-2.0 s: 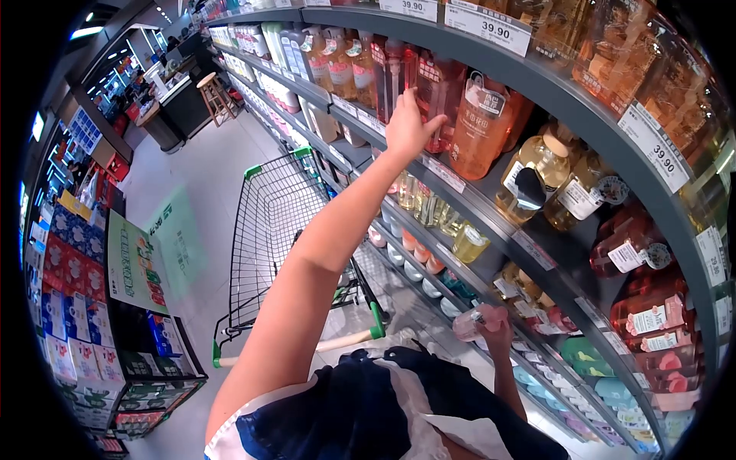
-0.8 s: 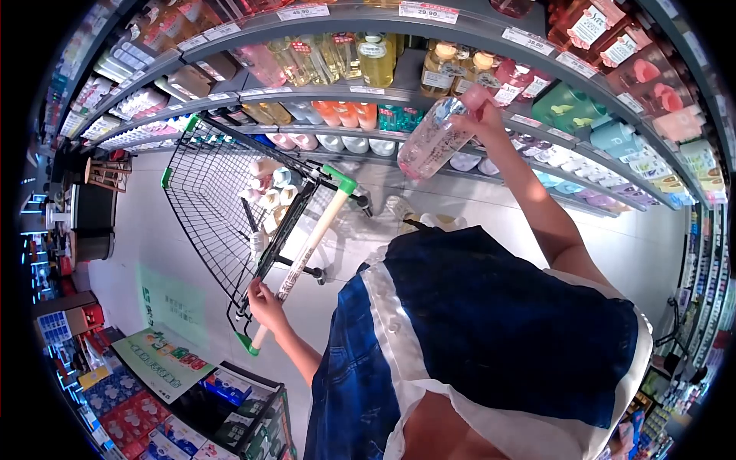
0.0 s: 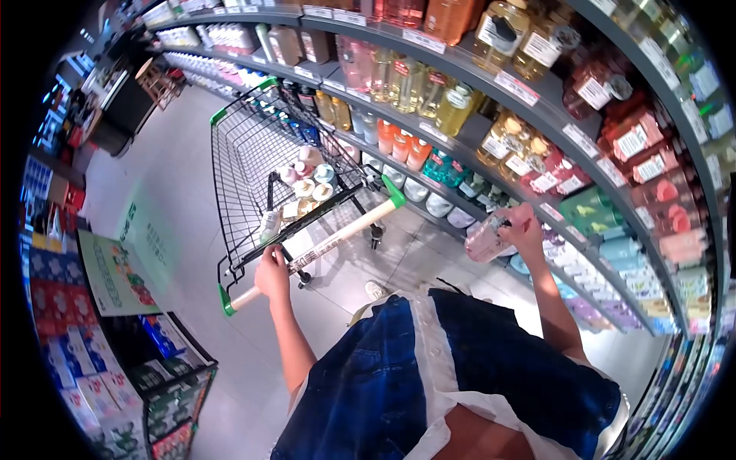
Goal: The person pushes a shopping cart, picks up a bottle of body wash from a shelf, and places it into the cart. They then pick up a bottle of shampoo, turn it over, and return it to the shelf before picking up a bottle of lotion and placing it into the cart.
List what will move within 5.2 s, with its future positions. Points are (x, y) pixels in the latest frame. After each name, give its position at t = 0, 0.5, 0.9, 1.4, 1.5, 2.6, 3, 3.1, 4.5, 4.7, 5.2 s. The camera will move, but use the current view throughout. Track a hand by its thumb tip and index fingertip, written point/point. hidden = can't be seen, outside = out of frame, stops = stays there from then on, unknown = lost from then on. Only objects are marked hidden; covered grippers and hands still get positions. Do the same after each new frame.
shopping cart with green trim: (293, 184) (285, 183) (275, 186) (277, 168) (277, 166) (273, 167) (273, 171) (272, 173) (253, 178) (252, 170) (254, 167)
clear pink bottle with pink cap: (495, 233) (477, 191) (387, 101) (309, 70) (310, 64) (336, 68) (337, 69) (337, 62) stops
left hand: (276, 249)/(278, 250) (284, 258)/(284, 257) (284, 257)/(284, 255) (275, 255)/(275, 254) (274, 253)/(274, 254) (275, 254)/(275, 257) (274, 253)/(274, 256) (273, 252)/(273, 256) (243, 270)/(230, 274) (243, 260)/(227, 260) (245, 263)/(227, 262)
right hand: (502, 231)/(507, 213) (478, 191)/(485, 168) (375, 109)/(373, 79) (304, 74)/(303, 54) (304, 69)/(304, 49) (319, 46)/(321, 43) (324, 51)/(323, 44) (320, 55)/(315, 43) (352, 167)/(350, 155) (304, 165)/(299, 156) (296, 167)/(296, 153)

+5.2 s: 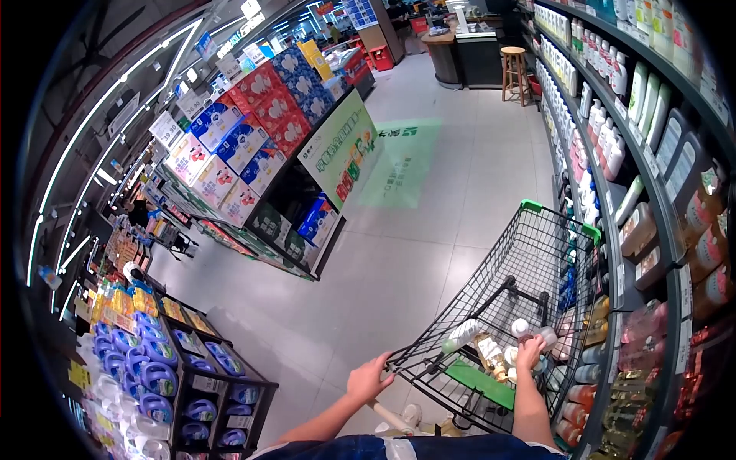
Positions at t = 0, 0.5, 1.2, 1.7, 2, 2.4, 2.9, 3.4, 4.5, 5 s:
shopping cart with green trim: (500, 328) (504, 328) (506, 328) (506, 328) (506, 326) (505, 325) (504, 327) (503, 327) (492, 341) (492, 341)
large frosted bottle with orange floral label: (544, 338) (547, 339) (549, 338) (548, 337) (548, 337) (547, 336) (547, 339) (547, 330) (419, 395) (387, 414)
left hand: (395, 375)/(389, 354) (395, 375)/(389, 355) (396, 376)/(389, 355) (396, 376)/(390, 355) (396, 375)/(390, 355) (396, 374)/(390, 355) (396, 376)/(388, 356) (393, 375)/(386, 356) (389, 371)/(409, 358) (388, 382)/(416, 378)
right hand: (522, 343)/(537, 336) (539, 334)/(548, 328) (542, 341)/(546, 336) (544, 340)/(552, 334) (547, 337)/(561, 330) (547, 337)/(554, 335) (550, 340)/(556, 339) (556, 328)/(562, 323) (432, 405)/(431, 377) (382, 435)/(382, 407)

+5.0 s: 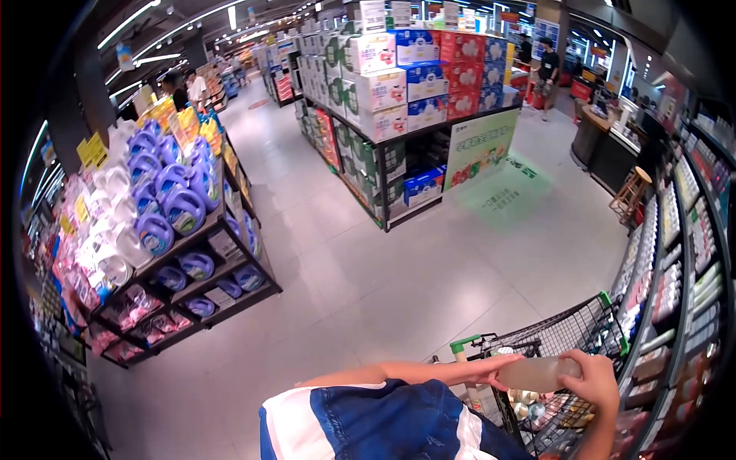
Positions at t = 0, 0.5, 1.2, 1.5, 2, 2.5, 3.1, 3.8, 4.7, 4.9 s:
large frosted bottle with orange floral label: (536, 374) (535, 363) (544, 368) (547, 363) (550, 369) (540, 362) (533, 367) (564, 383) (541, 408) (538, 423)
left hand: (520, 353)/(527, 361) (512, 348)/(521, 356) (517, 356)/(525, 384) (514, 353)/(526, 380) (515, 358)/(523, 394) (505, 350)/(514, 381) (497, 351)/(508, 376) (527, 366)/(524, 403) (501, 400)/(502, 416) (499, 410)/(499, 427)
right hand: (563, 380)/(567, 359) (571, 373)/(576, 340) (570, 370)/(584, 343) (571, 352)/(588, 336) (593, 351)/(590, 340) (581, 348)/(581, 341) (568, 365)/(577, 356) (607, 364)/(604, 368) (580, 399)/(588, 399) (578, 417)/(584, 421)

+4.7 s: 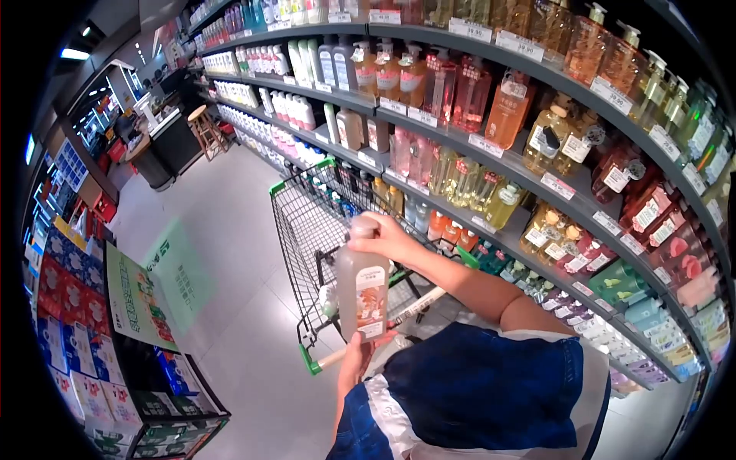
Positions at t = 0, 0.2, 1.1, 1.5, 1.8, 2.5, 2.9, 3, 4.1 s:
large frosted bottle with orange floral label: (363, 284) (382, 282) (386, 288) (388, 278) (387, 275) (393, 276) (383, 287) (383, 288) (371, 211)
left hand: (356, 331)/(380, 315) (369, 330)/(392, 314) (382, 335)/(391, 319) (378, 327)/(395, 316) (375, 325)/(394, 315) (390, 325)/(401, 314) (386, 333)/(395, 321) (384, 334)/(393, 322) (331, 332)/(329, 324)
right hand: (350, 245)/(353, 231) (371, 243)/(379, 231) (379, 248)/(378, 245) (388, 221)/(382, 226) (392, 213)/(383, 219) (386, 228)/(385, 230) (371, 245)/(374, 245) (370, 246)/(373, 246) (366, 184)/(370, 179)

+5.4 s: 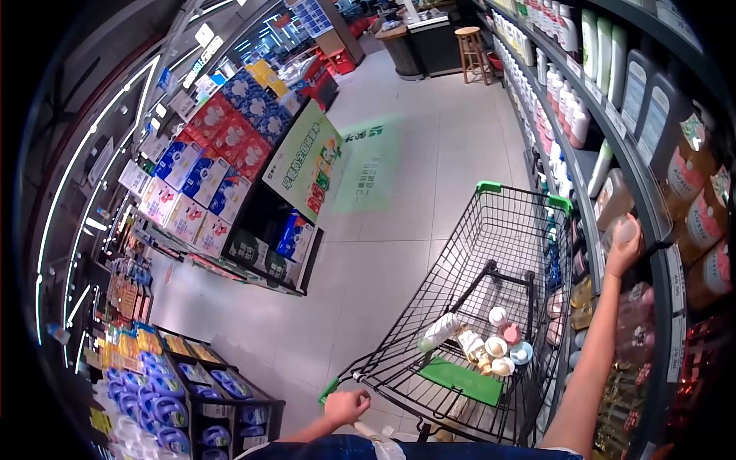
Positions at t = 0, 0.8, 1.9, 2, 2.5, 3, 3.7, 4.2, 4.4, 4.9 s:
shopping cart with green trim: (474, 316) (460, 328) (400, 376) (396, 379) (402, 341) (427, 266) (412, 168) (423, 123) (431, 109) (439, 86)
left hand: (368, 400)/(366, 400) (366, 401)/(365, 400) (345, 424)/(347, 421) (345, 428)/(348, 425) (349, 401)/(352, 396) (357, 322)/(359, 321) (368, 220)/(368, 224) (385, 166)/(385, 170) (392, 151)/(392, 155) (407, 125)/(406, 129)
right hand: (622, 221)/(630, 215) (581, 273)/(587, 258) outside outside (452, 459)/outside (480, 370)/(480, 369) (473, 236)/(472, 234) (480, 173)/(478, 167) (481, 153)/(481, 146) (487, 123)/(486, 115)

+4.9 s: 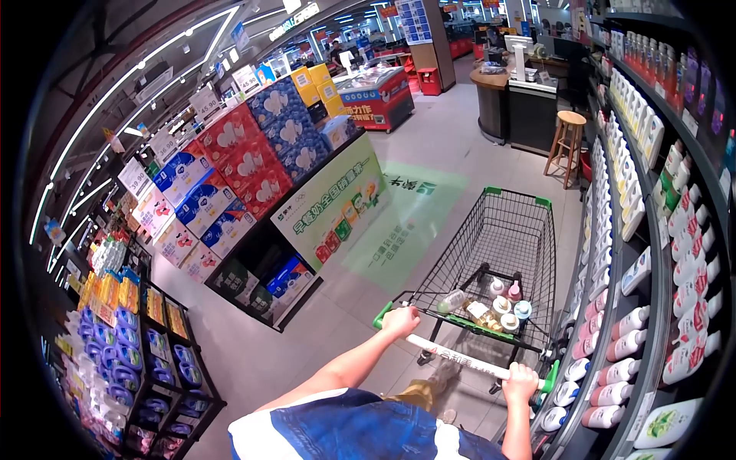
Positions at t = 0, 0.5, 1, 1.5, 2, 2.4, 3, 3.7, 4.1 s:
shopping cart with green trim: (492, 279) (500, 253) (508, 233) (531, 230) (532, 216) (528, 215) (527, 221) (527, 220) (517, 223)
pink pump bottle: (514, 292) (514, 292) (514, 292) (514, 292) (514, 292) (550, 217) (552, 220) (555, 199) (533, 134)
left hand: (417, 319)/(416, 318) (439, 288)/(437, 289) (459, 266)/(456, 267) (473, 252)/(472, 255) (474, 248)/(470, 250) (471, 249)/(467, 251) (469, 258)/(464, 261) (468, 256)/(464, 258) (468, 244)/(464, 250)
right hand: (509, 377)/(513, 373) (527, 344)/(531, 341) (540, 320)/(544, 317) (567, 233)/(567, 231) (549, 260)/(556, 253) (540, 258)/(548, 251) (538, 260)/(546, 252) (546, 242)/(553, 236) (547, 207)/(555, 199)

